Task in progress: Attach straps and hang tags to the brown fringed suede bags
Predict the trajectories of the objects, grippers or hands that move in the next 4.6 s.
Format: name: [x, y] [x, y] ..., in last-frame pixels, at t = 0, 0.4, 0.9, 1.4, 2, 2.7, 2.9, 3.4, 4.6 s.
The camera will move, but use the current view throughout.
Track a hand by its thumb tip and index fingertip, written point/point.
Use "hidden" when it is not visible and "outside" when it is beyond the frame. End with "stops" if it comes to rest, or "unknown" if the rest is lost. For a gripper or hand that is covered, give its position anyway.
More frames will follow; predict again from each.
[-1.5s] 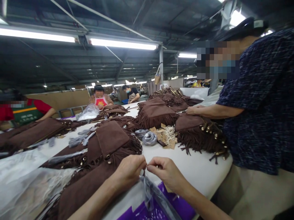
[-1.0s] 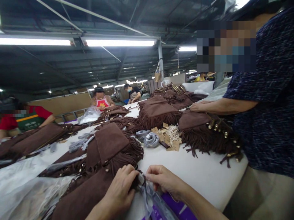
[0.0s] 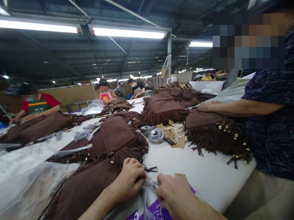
brown fringed suede bag: [87, 191] [87, 189] [90, 181] [93, 177] [93, 179] [88, 180] [87, 181] [87, 184] [89, 183]
plastic-wrapped strap: [154, 185] [163, 154] [146, 145] [142, 139] [139, 139] [137, 138] [137, 138] [140, 142] [143, 141]
kraft hang tag with white string: [181, 178] [179, 158] [160, 159] [140, 160] [135, 157] [134, 155] [133, 155] [136, 155] hidden
left hand: [142, 180]/[146, 183] [140, 168]/[141, 174] [140, 162]/[139, 166] [137, 154]/[138, 159] [134, 154]/[135, 158] [132, 154]/[130, 157] [132, 155]/[130, 158] [135, 155]/[133, 158] [135, 159]/[136, 163]
right hand: [166, 199]/[164, 202] [159, 159]/[157, 163] [147, 143]/[148, 148] [142, 160]/[143, 166] [136, 159]/[138, 165] [132, 158]/[137, 165] [131, 158]/[136, 164] [133, 156]/[139, 167] [135, 157]/[140, 165]

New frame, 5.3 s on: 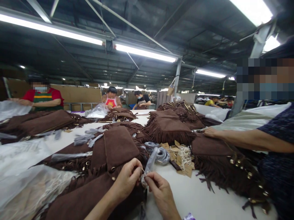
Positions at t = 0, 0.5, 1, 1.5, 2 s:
left hand: [141, 168]/[140, 173] [146, 179]/[144, 184] [144, 181]/[143, 185] [138, 179]/[139, 180] [139, 172]/[137, 175]
right hand: [144, 176]/[143, 183] [146, 176]/[146, 185] [147, 175]/[147, 184] [149, 205]/[146, 197] [152, 192]/[151, 194]

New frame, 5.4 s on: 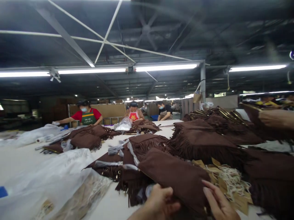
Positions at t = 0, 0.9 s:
brown fringed suede bag: [177, 176] [140, 158]
left hand: [170, 192]/[168, 188] outside

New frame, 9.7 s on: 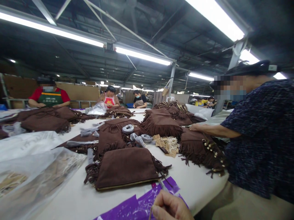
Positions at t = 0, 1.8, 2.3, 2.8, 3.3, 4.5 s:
brown fringed suede bag: [128, 167] [128, 167] [128, 167] [128, 167] [134, 167] [132, 166]
coiled plastic-wrapped strap with gold clasps: hidden hidden [157, 199] [152, 210] [153, 189] [117, 174]

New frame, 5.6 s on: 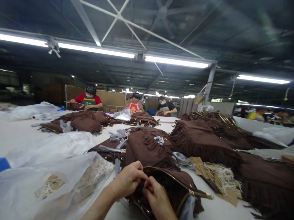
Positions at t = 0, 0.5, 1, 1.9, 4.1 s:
brown fringed suede bag: [165, 189] [167, 191] [170, 191] [167, 197] [165, 191]
coiled plastic-wrapped strap with gold clasps: [148, 195] [158, 209] [161, 217] [161, 217] hidden
left hand: [136, 179]/[146, 183] [145, 182]/[145, 185] [152, 184]/[151, 183] [156, 195]/[157, 201] [151, 209]/[166, 208]
right hand: [145, 191]/[145, 190] [154, 187]/[155, 182] unknown

